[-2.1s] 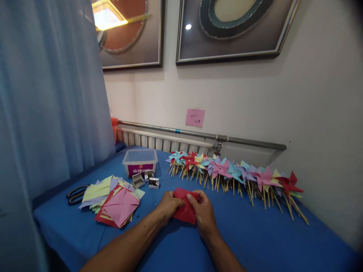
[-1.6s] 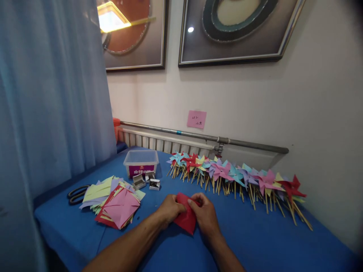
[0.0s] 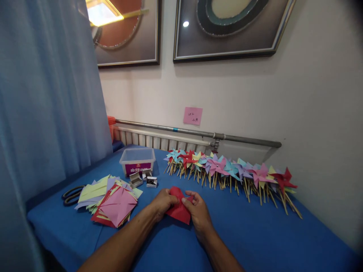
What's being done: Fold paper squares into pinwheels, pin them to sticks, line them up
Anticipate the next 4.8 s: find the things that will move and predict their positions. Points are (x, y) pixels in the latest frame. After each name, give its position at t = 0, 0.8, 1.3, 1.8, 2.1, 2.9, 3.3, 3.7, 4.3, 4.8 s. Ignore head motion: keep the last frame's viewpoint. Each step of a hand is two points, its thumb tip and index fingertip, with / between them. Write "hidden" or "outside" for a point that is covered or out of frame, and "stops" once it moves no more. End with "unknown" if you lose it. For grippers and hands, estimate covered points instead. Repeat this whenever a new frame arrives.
red paper square (pinwheel): (179, 206) (180, 203) (180, 200) (180, 200) (178, 199) (181, 200) (184, 199) (183, 199) (183, 197) (183, 201)
left hand: (178, 203)/(175, 201) (180, 200)/(179, 200) (179, 197)/(177, 198) (180, 198)/(178, 198) (180, 197)/(179, 197) (178, 191)/(176, 193) (174, 190)/(177, 189) (175, 184)/(174, 181) (182, 195)/(180, 189) (182, 194)/(180, 188)

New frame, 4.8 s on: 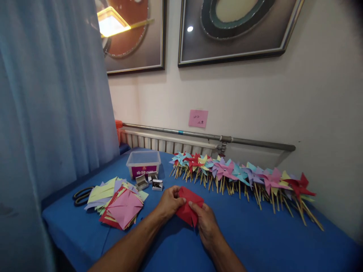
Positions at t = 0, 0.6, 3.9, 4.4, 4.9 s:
red paper square (pinwheel): (189, 206) (203, 201) (189, 202) stops
left hand: (188, 199)/(186, 192) (194, 206)/(196, 207) (188, 202)/(185, 202) stops
right hand: (188, 200)/(187, 200) (198, 196)/(199, 196) (187, 199)/(186, 198) (186, 199)/(184, 198) unknown

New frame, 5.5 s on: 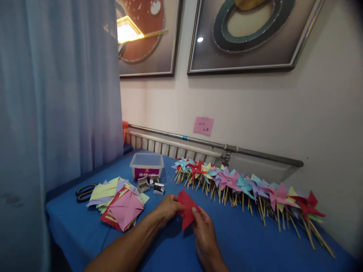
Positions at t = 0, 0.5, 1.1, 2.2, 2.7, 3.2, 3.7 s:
red paper square (pinwheel): (187, 209) (187, 209) (185, 210) (185, 220) (184, 220) (183, 223) (192, 211)
left hand: (186, 208)/(186, 209) (183, 208)/(184, 209) (184, 210)/(185, 210) (183, 221)/(182, 220) (181, 216)/(178, 215) (181, 219)/(176, 217) (183, 192)/(181, 197)
right hand: (191, 206)/(188, 205) (193, 204)/(189, 205) (189, 204)/(191, 201) (186, 215)/(184, 214) (182, 213)/(181, 215) (181, 217)/(180, 218) (192, 204)/(190, 206)

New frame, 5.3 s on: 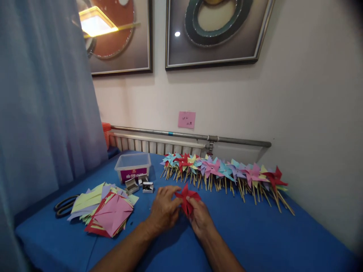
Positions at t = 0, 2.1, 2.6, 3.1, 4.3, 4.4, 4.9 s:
red paper square (pinwheel): (187, 199) (183, 199) (182, 199) (180, 200) (175, 199) stops
left hand: (178, 207)/(184, 203) (174, 196)/(173, 198) (177, 196)/(172, 201) (178, 198)/(173, 201) (172, 195)/(170, 197) stops
right hand: (185, 195)/(185, 197) (179, 196)/(177, 194) unknown

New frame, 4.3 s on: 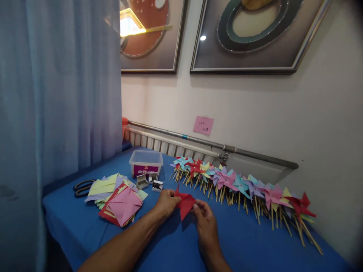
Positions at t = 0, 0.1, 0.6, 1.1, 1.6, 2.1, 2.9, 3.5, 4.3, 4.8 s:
red paper square (pinwheel): (185, 203) (184, 203) (184, 201) (185, 206) (186, 208) (187, 210) (188, 210) (189, 211) (188, 209) (191, 207)
left hand: (183, 199)/(180, 201) (181, 199)/(179, 201) (182, 200)/(178, 202) (182, 202)/(180, 204) (184, 203)/(180, 205) (186, 207)/(181, 208) (188, 203)/(180, 207) (187, 202)/(180, 204) (187, 206)/(182, 207) (167, 190)/(168, 193)
right hand: (194, 202)/(193, 201) (191, 203)/(190, 203) (189, 203)/(186, 210) (190, 202)/(184, 204) (187, 203)/(185, 203) (185, 204)/(183, 203) (186, 203)/(184, 201) (186, 202)/(184, 200) (186, 204)/(184, 203) (190, 202)/(190, 207)

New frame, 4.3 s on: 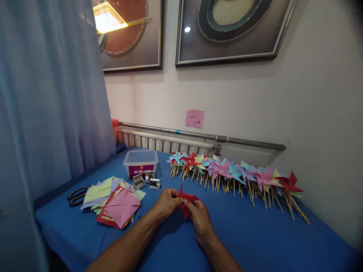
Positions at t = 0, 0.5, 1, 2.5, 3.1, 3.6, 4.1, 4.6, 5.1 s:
red paper square (pinwheel): (186, 202) (189, 200) (188, 200) (189, 200) (188, 200) (194, 198) (195, 198) (196, 197) (197, 197)
left hand: (184, 200)/(180, 201) (164, 187)/(166, 190) unknown
right hand: (183, 197)/(181, 197) (187, 195)/(188, 200) (187, 195)/(188, 200) (188, 196)/(189, 200) (188, 195)/(189, 200) (194, 193)/(194, 197) (194, 193)/(195, 198) (195, 193)/(195, 197) (196, 192)/(198, 197)

